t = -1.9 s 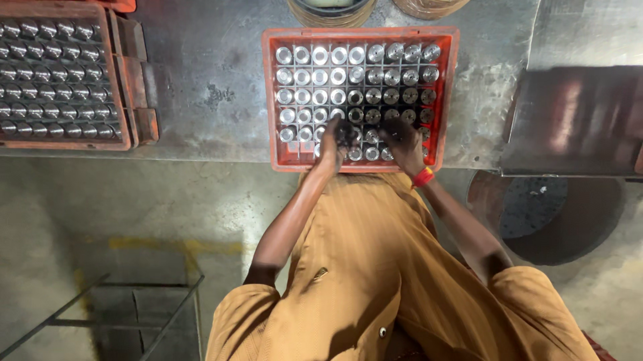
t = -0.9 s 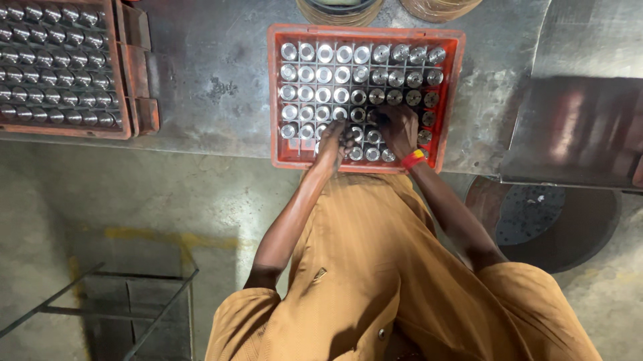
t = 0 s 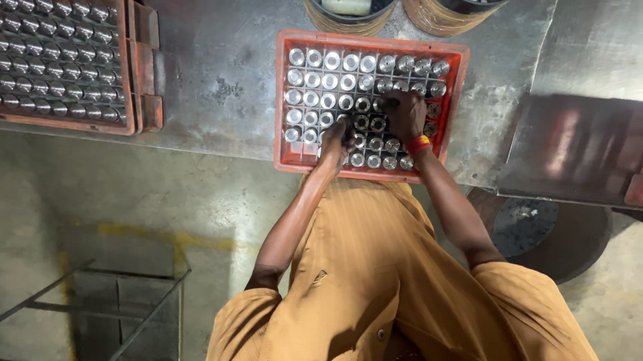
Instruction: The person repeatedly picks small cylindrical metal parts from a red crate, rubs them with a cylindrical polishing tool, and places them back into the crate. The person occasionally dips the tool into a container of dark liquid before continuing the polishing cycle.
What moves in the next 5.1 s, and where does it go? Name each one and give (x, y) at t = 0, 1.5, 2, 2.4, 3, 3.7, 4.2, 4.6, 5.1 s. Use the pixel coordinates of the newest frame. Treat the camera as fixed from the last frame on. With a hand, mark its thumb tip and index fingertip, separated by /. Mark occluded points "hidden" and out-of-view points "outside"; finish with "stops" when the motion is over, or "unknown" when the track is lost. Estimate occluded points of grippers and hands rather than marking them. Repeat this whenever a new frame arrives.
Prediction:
handful of small dark caps: (348, 133) (346, 131) (326, 143) (317, 147) (327, 141) (356, 139) (376, 139) (363, 142) (373, 137)
left hand: (343, 119)/(354, 118) (348, 116)/(350, 119) (321, 130)/(328, 130) (310, 132)/(316, 130) (318, 124)/(326, 124) (356, 125)/(360, 127) (378, 136)/(385, 124) (365, 131)/(365, 126) (378, 141)/(377, 122)
right hand: (381, 101)/(383, 99) (370, 107)/(371, 101) (386, 53)/(392, 53) (358, 96)/(342, 90) (346, 86)/(334, 86) (398, 165)/(399, 162) (395, 149)/(395, 135) (399, 147)/(397, 142) (389, 140)/(382, 135)

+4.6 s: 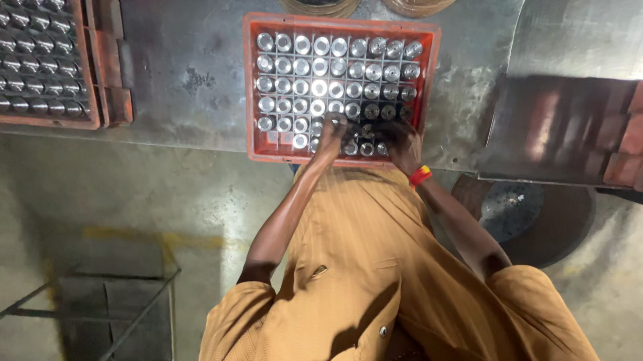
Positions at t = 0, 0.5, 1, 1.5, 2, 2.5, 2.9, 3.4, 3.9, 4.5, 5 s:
handful of small dark caps: (345, 131) (353, 126) (341, 131) (339, 126) (303, 119) hidden hidden hidden hidden (349, 108) (345, 121)
left hand: (345, 120)/(345, 115) (359, 129)/(358, 110) (340, 114)/(347, 121) (343, 112)/(346, 108) (308, 112)/(303, 106) (257, 87)/(241, 91) (257, 89)/(243, 93) (259, 89)/(246, 92) (259, 89)/(248, 86) (341, 92)/(354, 92) (339, 103)/(348, 107)
right hand: (379, 134)/(377, 129) (368, 127)/(362, 123) (371, 107)/(373, 106) (370, 111)/(370, 105) (376, 82)/(379, 78) outside outside outside outside (365, 74)/(365, 79) (377, 80)/(381, 75)

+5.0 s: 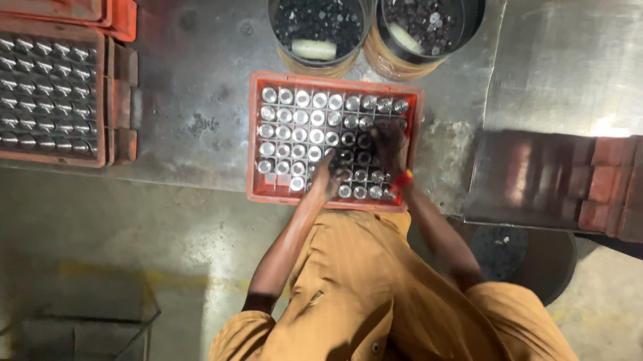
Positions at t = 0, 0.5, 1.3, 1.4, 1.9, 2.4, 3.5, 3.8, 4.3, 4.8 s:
handful of small dark caps: (339, 164) (331, 160) (328, 161) (330, 160) (353, 173) (354, 174) (355, 169) (351, 173) stops
left hand: (333, 148)/(341, 151) (325, 145)/(334, 152) (326, 150)/(329, 149) (329, 150)/(331, 149) (354, 160)/(358, 168) (352, 160)/(359, 171) (361, 169)/(362, 163) (351, 163)/(356, 161) stops
right hand: (368, 130)/(372, 125) (361, 124)/(364, 119) (367, 98)/(370, 94) (368, 98)/(372, 94) (379, 180)/(378, 176) (378, 187)/(378, 184) (377, 173)/(375, 164) (387, 168)/(386, 161) (382, 156)/(380, 148) (384, 149)/(384, 144)

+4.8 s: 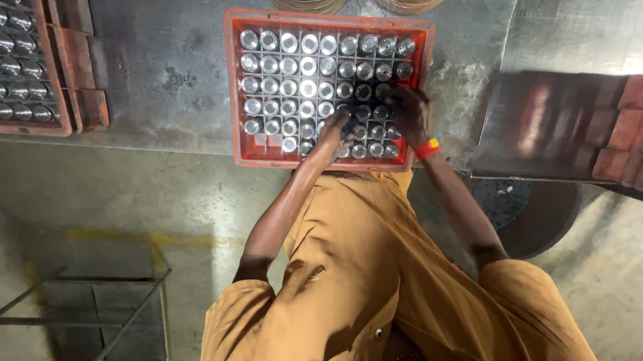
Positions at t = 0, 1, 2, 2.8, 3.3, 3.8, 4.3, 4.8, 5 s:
handful of small dark caps: (349, 128) (343, 119) (341, 118) (345, 119) hidden hidden hidden hidden hidden
left hand: (348, 116)/(353, 113) (341, 105)/(346, 103) (340, 102)/(341, 98) (350, 111)/(354, 109) (327, 105)/(327, 100) (224, 124)/(211, 127) (224, 130)/(215, 134) (225, 129)/(218, 132) (225, 128)/(219, 131)
right hand: (386, 100)/(386, 94) (388, 69)/(389, 66) (385, 38)/(389, 34) (399, 156)/(392, 152) (425, 105)/(417, 99) outside outside outside outside

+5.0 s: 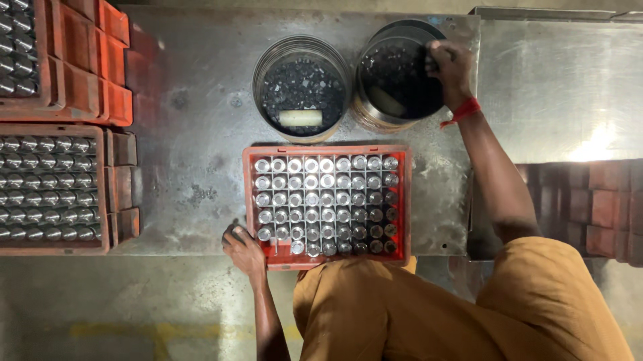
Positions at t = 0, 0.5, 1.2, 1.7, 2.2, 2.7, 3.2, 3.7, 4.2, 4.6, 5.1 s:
white cylindrical tool: (385, 101) (385, 101) (400, 78) (396, 82) stops
handful of small dark caps: hidden hidden hidden (416, 77) (378, 155) (360, 211) (351, 218) (356, 216) (351, 209) stops
left hand: (238, 227)/(233, 228) (238, 226)/(234, 227) (237, 226)/(233, 226) (238, 225)/(231, 226) (312, 192)/(321, 186) (354, 194)/(366, 196) (351, 202)/(356, 202) (356, 202)/(363, 202) (358, 204)/(362, 195) (344, 200)/(352, 200) (352, 201)/(357, 193)
right hand: (428, 39)/(424, 42) (377, 99)/(381, 96) (382, 89)/(368, 84) (420, 50)/(408, 66) (380, 139)/(372, 147) (374, 202)/(375, 194) (388, 218)/(390, 215) (389, 213)/(391, 206) (389, 203)/(390, 197) (392, 202)/(393, 194) (389, 187)/(390, 180)

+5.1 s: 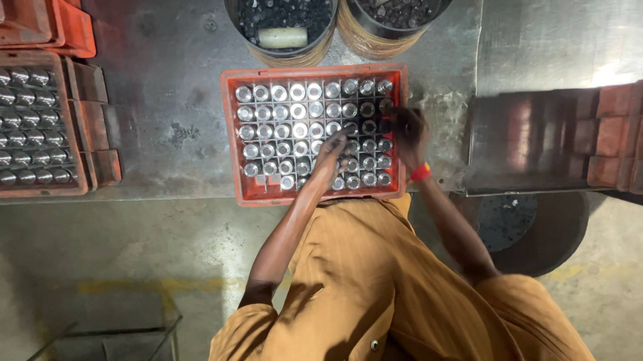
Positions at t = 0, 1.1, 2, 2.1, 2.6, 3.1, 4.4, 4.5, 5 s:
white cylindrical tool: outside outside outside outside outside (384, 4) (389, 169) (388, 169) (386, 164)
handful of small dark caps: (342, 148) (347, 147) (333, 148) (347, 141) (410, 26) hidden hidden hidden hidden
left hand: (346, 140)/(351, 132) (346, 141)/(347, 129) (327, 134)/(334, 129) (338, 131)/(343, 126) (256, 130)/(230, 126) (250, 127)/(243, 133) (240, 145)/(213, 142) (238, 145)/(212, 142) (233, 144)/(210, 142)
right hand: (385, 123)/(385, 116) (359, 139)/(358, 130) (393, 97)/(386, 104) (374, 118)/(360, 123) (430, 5)/(406, 19) outside (384, 176)/(401, 160) (383, 177)/(403, 165) (382, 170)/(393, 155)

